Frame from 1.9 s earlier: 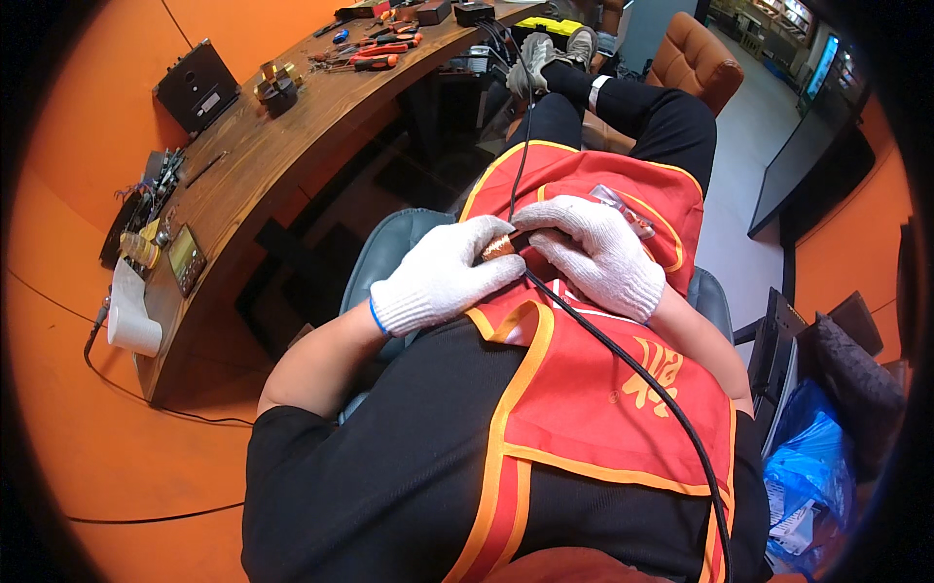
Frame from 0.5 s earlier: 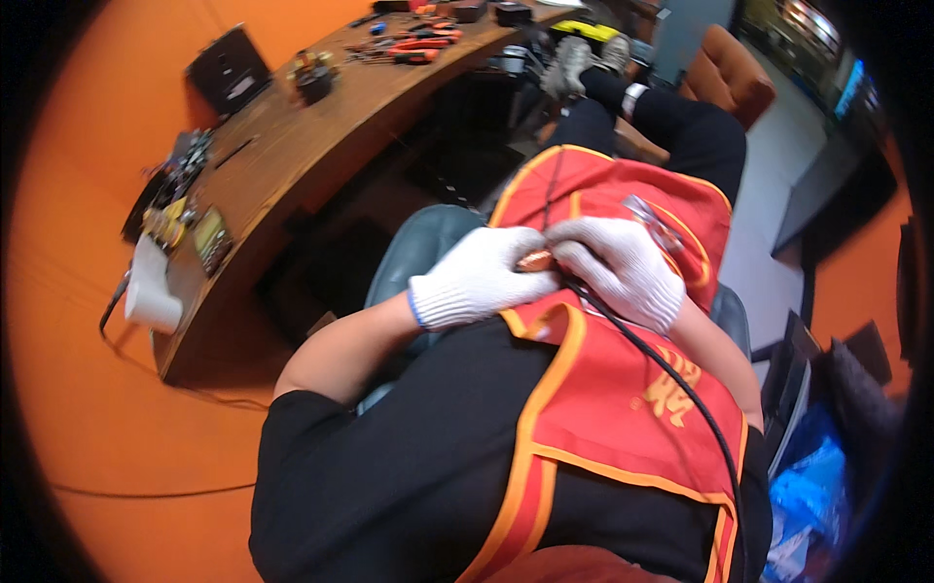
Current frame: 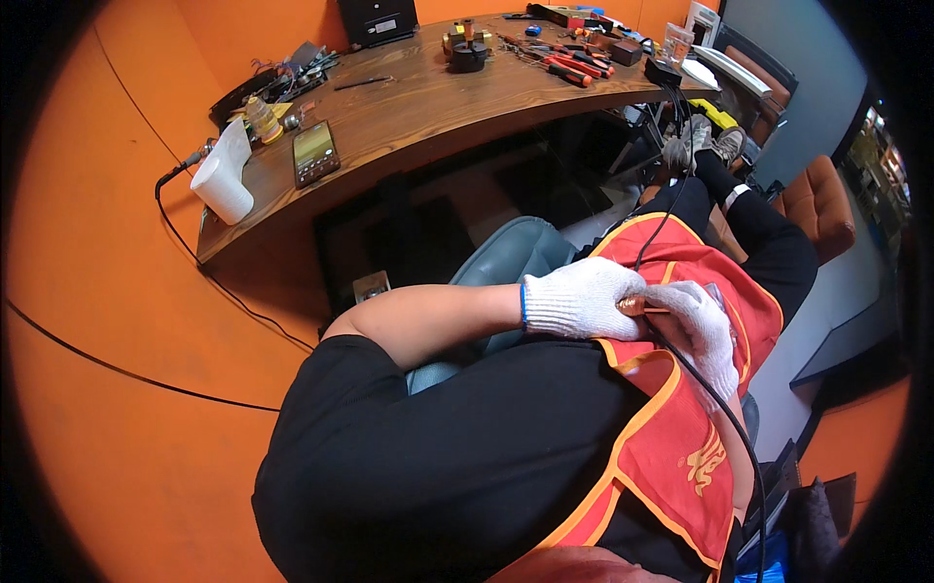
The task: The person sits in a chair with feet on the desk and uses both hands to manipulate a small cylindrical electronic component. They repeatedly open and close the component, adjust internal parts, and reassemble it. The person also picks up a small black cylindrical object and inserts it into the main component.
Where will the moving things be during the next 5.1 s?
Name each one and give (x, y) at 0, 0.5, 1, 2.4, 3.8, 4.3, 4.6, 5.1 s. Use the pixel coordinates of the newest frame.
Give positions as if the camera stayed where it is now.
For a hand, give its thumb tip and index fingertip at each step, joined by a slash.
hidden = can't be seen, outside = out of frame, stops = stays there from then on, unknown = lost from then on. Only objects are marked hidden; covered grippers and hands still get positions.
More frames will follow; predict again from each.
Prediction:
black core wound with copper wire: (633, 305) (638, 310) (636, 306) (628, 302) (654, 277) (671, 291) (669, 297) (673, 289)
left hand: (643, 330)/(634, 307) (641, 334)/(633, 305) (648, 331)/(642, 301) (635, 330)/(639, 302) (655, 293)/(655, 279) (679, 276)/(693, 274) (675, 287)/(688, 287) (678, 275)/(692, 281)
right hand: (657, 315)/(650, 292) (665, 309)/(660, 292) (657, 318)/(655, 290) (649, 311)/(647, 292) (633, 333)/(683, 245) (631, 339)/(701, 249) (633, 339)/(696, 255) (636, 324)/(693, 248)

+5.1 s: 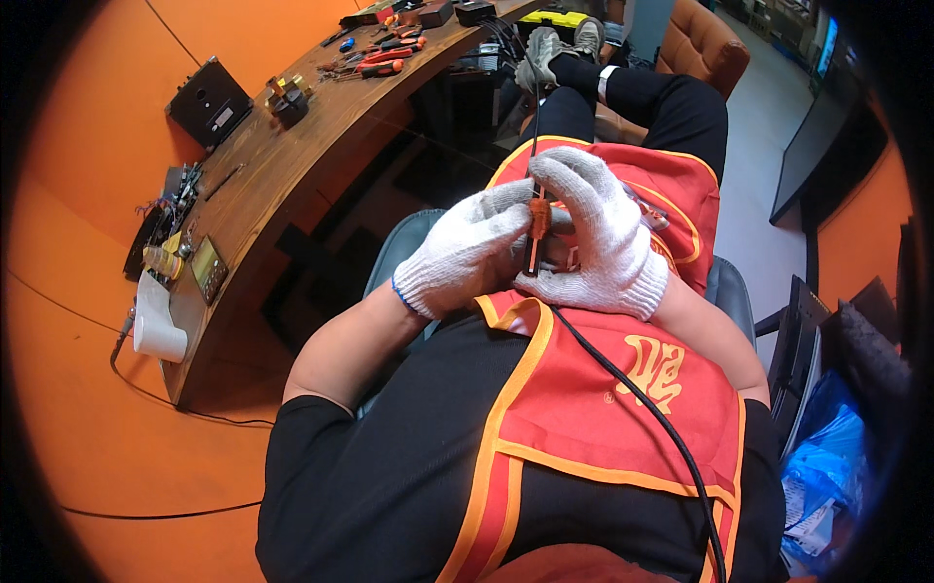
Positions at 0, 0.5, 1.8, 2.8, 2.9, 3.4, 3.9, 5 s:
black core wound with copper wire: (539, 217) (516, 215) (532, 231) (519, 229) stops
left hand: (528, 203)/(560, 196) (546, 229)/(545, 210) (528, 250)/(528, 212) (534, 247)/(524, 213) (528, 242)/(521, 218) (524, 234)/(523, 223) (535, 239)/(529, 217) (529, 244)/(520, 219)
right hand: (527, 269)/(531, 166) (525, 264)/(525, 167) (550, 206)/(542, 209) (546, 211)/(530, 208) (545, 212)/(526, 206) (545, 215)/(531, 206) (551, 220)/(538, 210) (550, 213)/(540, 210)

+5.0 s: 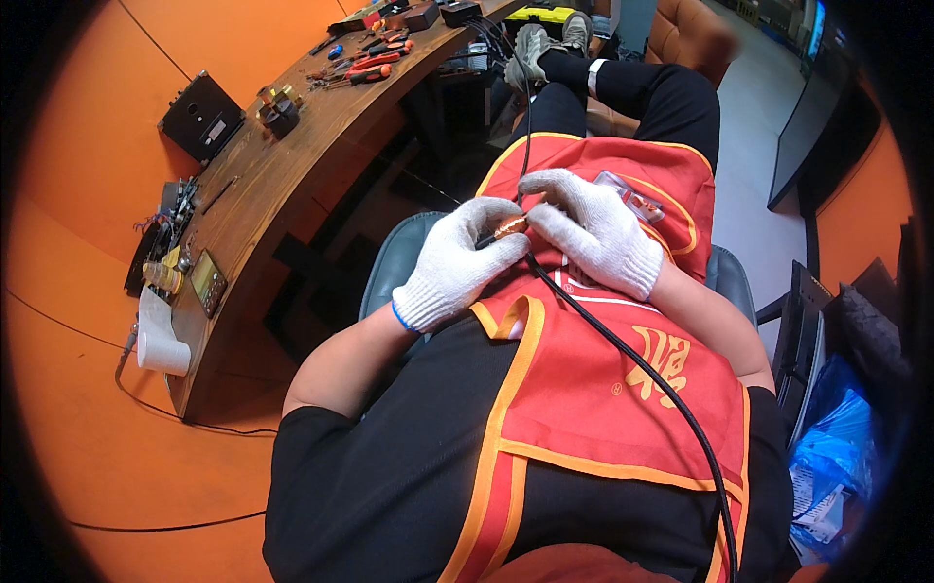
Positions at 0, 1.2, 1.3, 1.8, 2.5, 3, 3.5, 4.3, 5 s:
left hand: (523, 243)/(514, 219) (533, 255)/(522, 225) (532, 254)/(520, 223) (532, 252)/(519, 222) (532, 253)/(520, 224) (531, 257)/(519, 230) (533, 254)/(521, 227) stops
right hand: (542, 211)/(533, 208) (534, 227)/(529, 214) (530, 226)/(518, 204) (529, 231)/(517, 211) (528, 224)/(515, 214) (533, 221)/(522, 209) (534, 230)/(526, 218) (731, 501)/(755, 495) (613, 281)/(612, 204)

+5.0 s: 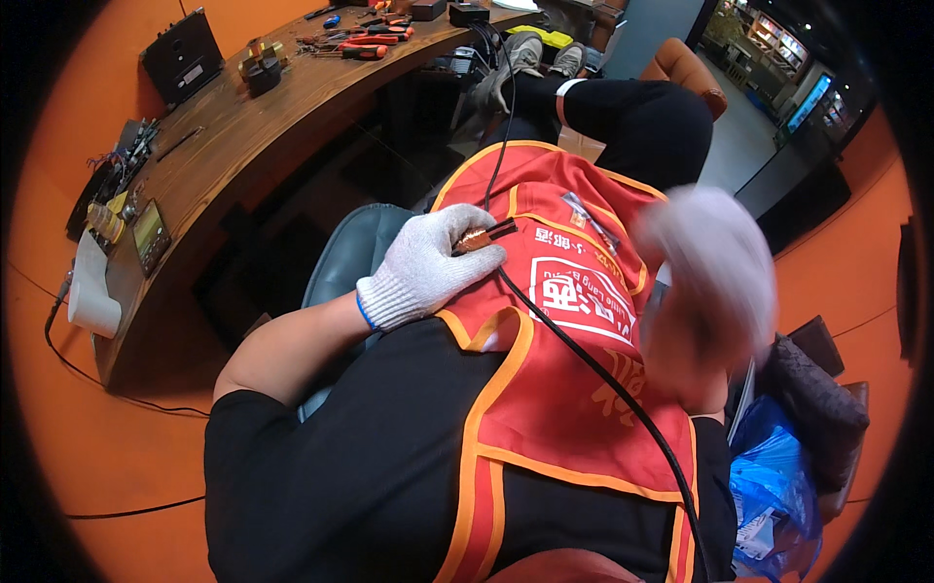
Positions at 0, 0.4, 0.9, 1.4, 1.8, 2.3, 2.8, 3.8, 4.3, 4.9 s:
left hand: (497, 259)/(484, 233) (502, 257)/(498, 229) (508, 259)/(501, 237) (503, 265)/(490, 239) (513, 265)/(504, 242) (510, 260)/(512, 232) (505, 266)/(498, 249) stops
right hand: (605, 299)/(613, 229) (521, 210)/(530, 215) (508, 232)/(501, 215) (502, 232)/(495, 214) (513, 232)/(502, 218) (501, 247)/(490, 222) (503, 235)/(498, 214) (503, 235)/(493, 219) (507, 240)/(501, 218) (506, 247)/(489, 228)

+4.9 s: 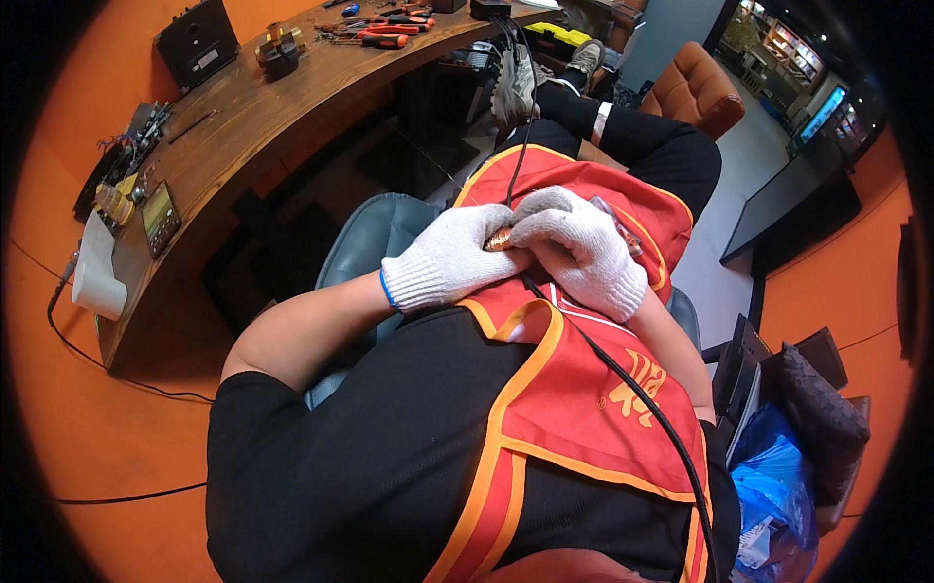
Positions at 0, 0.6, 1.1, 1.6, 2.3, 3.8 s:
right hand: (529, 243)/(514, 224) (527, 237)/(515, 216) (528, 242)/(515, 220) (533, 225)/(524, 217) (533, 231)/(526, 213) (530, 223)/(524, 215)

